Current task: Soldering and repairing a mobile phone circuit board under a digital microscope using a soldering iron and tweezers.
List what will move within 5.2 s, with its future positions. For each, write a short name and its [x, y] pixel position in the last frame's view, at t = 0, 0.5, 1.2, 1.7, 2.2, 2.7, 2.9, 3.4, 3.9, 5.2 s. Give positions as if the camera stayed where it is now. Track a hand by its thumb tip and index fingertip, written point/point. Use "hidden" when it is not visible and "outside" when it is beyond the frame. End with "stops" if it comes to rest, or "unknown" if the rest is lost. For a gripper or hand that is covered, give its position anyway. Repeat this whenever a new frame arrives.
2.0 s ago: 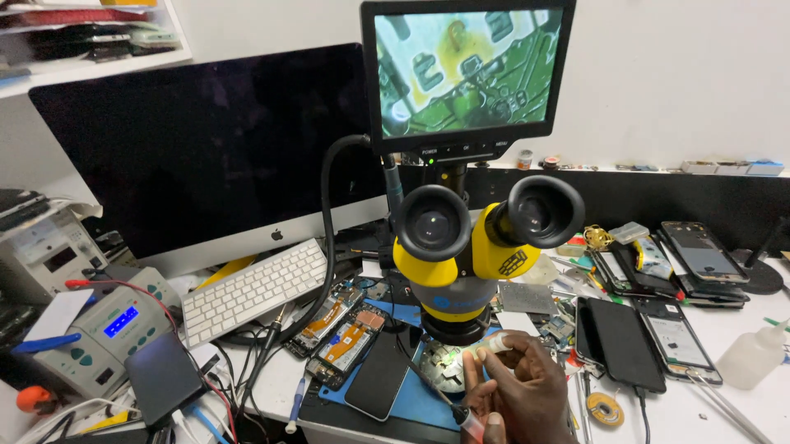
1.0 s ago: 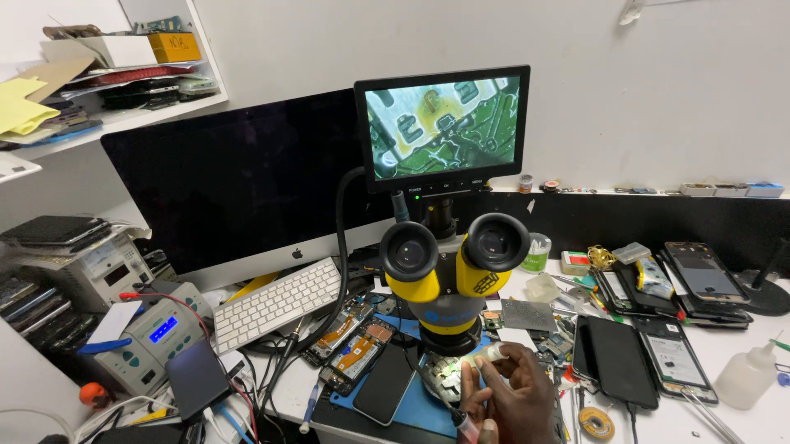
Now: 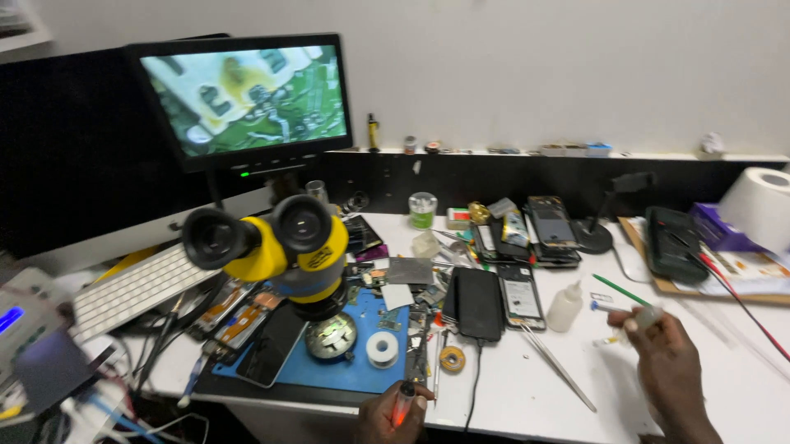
soldering iron with red light: [402, 405] [366, 387] [380, 386] [413, 354] [388, 341] [385, 352] [384, 353] [380, 356] [378, 358] [273, 432]
flux syringe: [638, 323] [599, 338] [599, 338] hidden hidden hidden hidden hidden hidden hidden
round metal holder with circuit board: [331, 335] [331, 335] [331, 335] [331, 335] [330, 339] [330, 338] [330, 337] [326, 340] [325, 339] [298, 350]
left hand: [422, 393]/[430, 402] [383, 375]/[382, 392] [371, 380]/[380, 356] [313, 372]/[323, 353] [321, 367]/[284, 328] [326, 354]/[290, 318] [329, 358]/[290, 318] [329, 360]/[289, 320] [332, 359]/[290, 321] outside
right hand: [627, 323]/[635, 315] [594, 326]/[600, 328] [386, 406]/[377, 385] [393, 341]/[410, 327] [369, 342]/[368, 342] [367, 344]/[369, 338] [368, 346]/[369, 340] [364, 349]/[365, 344] [362, 352]/[363, 345] outside/[246, 412]

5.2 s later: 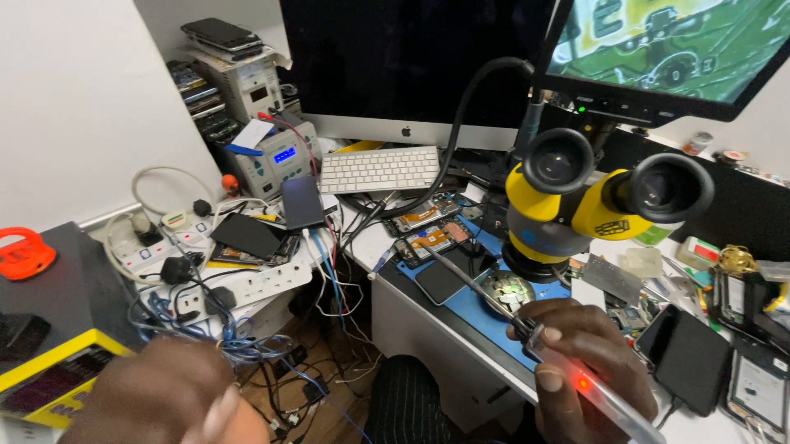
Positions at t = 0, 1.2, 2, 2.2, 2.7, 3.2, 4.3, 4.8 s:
soldering iron with red light: [570, 372] hidden [600, 344] [598, 351] [587, 351] [585, 352] stops
right hand: [538, 369]/[542, 337] [540, 344]/[539, 330] [582, 331]/[588, 328] [579, 335]/[586, 332] [566, 337]/[573, 333] [563, 329]/[566, 330] [557, 330]/[561, 327] [556, 330]/[561, 327]

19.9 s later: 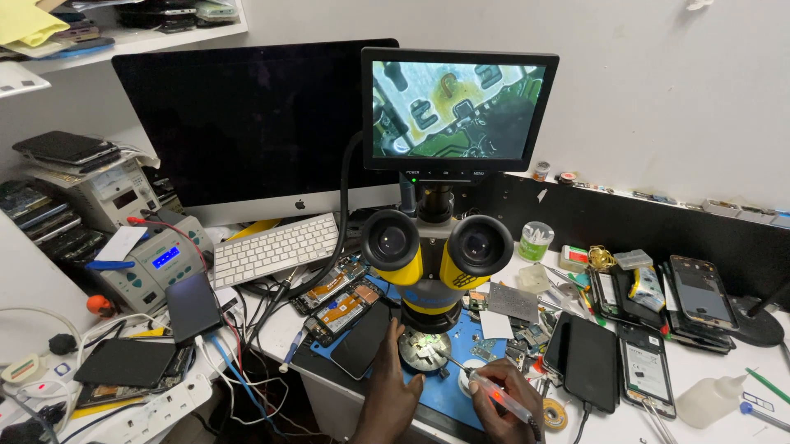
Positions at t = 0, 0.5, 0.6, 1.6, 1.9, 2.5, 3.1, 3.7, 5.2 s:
soldering iron with red light: [495, 392] [552, 380] [573, 372] [577, 380] [526, 362] [506, 371] stops
white solder wire spool: [470, 375] [470, 375] [470, 375] [456, 387] [415, 379] [415, 381] [410, 387] stops
left hand: [422, 374]/[395, 317] [421, 375]/[406, 330] [426, 377]/[415, 338] [476, 368]/[479, 381] [422, 351]/[424, 384] [419, 343]/[420, 374] [411, 363]/[410, 388] [415, 361]/[408, 386] [410, 360]/[408, 381]
right hand: [474, 377]/[477, 373] [533, 365]/[539, 359] [552, 358]/[558, 354] [555, 369]/[564, 353] [506, 355]/[509, 342] [487, 358]/[486, 353] [487, 363]/[488, 360] stops

